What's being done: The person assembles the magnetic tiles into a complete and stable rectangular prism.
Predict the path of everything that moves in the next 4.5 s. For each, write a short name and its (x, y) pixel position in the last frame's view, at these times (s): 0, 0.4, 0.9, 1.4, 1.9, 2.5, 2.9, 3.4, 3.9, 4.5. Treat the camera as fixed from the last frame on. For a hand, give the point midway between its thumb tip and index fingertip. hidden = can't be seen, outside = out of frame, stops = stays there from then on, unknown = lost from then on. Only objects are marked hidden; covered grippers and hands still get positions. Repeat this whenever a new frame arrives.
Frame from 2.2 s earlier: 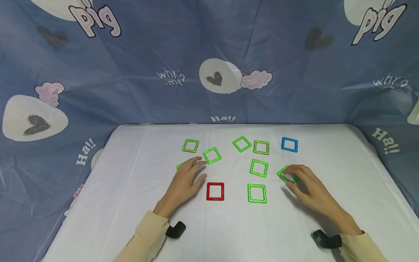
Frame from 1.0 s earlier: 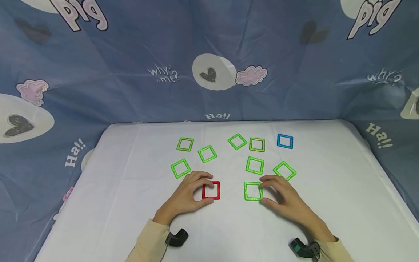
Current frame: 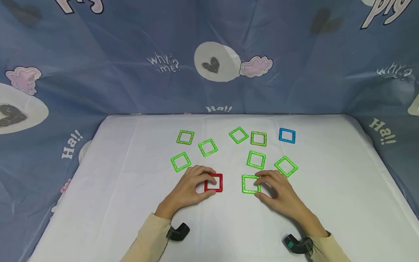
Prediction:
red square magnetic tile: (213, 183) (214, 182) (218, 181) (223, 181) (224, 181) stops
green square magnetic tile: (251, 184) (248, 182) (247, 182) (246, 182) stops
left hand: (210, 188) (211, 187) (215, 187) (219, 187) (223, 183) (223, 183) (223, 184) (223, 184) (221, 175) (212, 148)
right hand: (251, 191) (248, 189) (246, 188) (246, 188) (242, 183) stops

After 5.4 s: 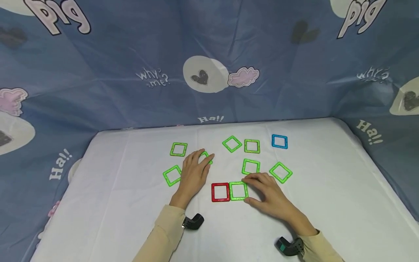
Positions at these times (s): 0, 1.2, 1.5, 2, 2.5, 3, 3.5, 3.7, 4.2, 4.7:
green square magnetic tile: (204, 158) (208, 160) (209, 161) (211, 164) (212, 171) (211, 177) (210, 182) (210, 184) (211, 187) (211, 190)
left hand: (207, 160) (212, 162) (209, 159) (210, 161) (212, 170) (211, 176) (210, 181) (209, 183) (209, 187) (211, 191)

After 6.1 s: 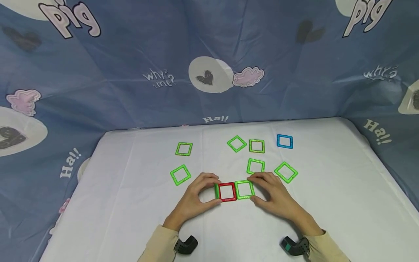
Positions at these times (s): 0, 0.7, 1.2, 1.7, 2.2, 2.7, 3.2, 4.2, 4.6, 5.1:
right hand: (245, 188) (245, 188) (244, 188) (247, 186) (258, 182) (274, 174) (293, 163) (290, 166) stops

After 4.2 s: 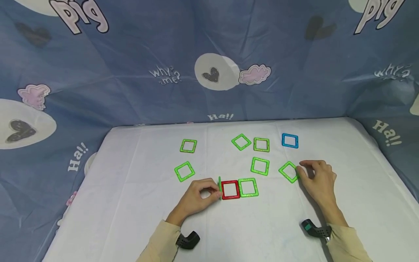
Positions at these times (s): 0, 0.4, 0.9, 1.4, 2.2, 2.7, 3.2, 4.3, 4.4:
green square magnetic tile: (290, 172) (292, 172) (294, 173) (292, 170) (292, 164) (281, 161) (268, 162) (249, 165) (248, 165)
right hand: (296, 166) (296, 169) (295, 168) (295, 164) (296, 162) (284, 162) (271, 164) (253, 166) (251, 166)

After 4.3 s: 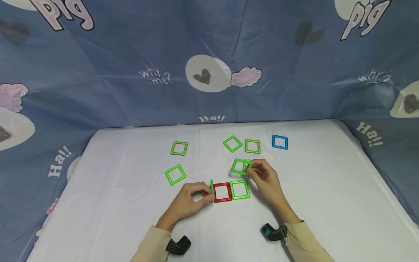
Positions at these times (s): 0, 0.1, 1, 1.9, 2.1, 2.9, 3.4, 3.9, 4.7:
green square magnetic tile: (241, 167) (240, 167) (233, 173) (229, 176) (228, 176) (225, 177) (225, 179) stops
right hand: (245, 168) (243, 168) (235, 173) (231, 176) (230, 176) (227, 177) stops

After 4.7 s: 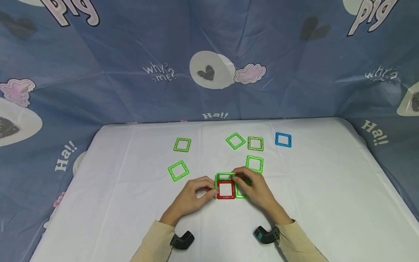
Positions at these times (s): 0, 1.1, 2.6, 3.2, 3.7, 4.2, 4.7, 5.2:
red square magnetic tile: (226, 190) (226, 190) (226, 190) (226, 190) (226, 190) (227, 189) (225, 185) (224, 180)
green square magnetic tile: (242, 190) (242, 190) (242, 190) (242, 190) (242, 190) (244, 188) (243, 182) (241, 179)
green square magnetic tile: (216, 186) (216, 187) (216, 186) (216, 186) (216, 186) (216, 186) (215, 182) (214, 177)
green square magnetic tile: (226, 177) (226, 177) (226, 177) (226, 177) (226, 177) (226, 178) (224, 172) (223, 168)
right hand: (228, 176) (229, 177) (237, 170) (249, 165) (255, 165) (252, 169) (250, 170) (252, 166)

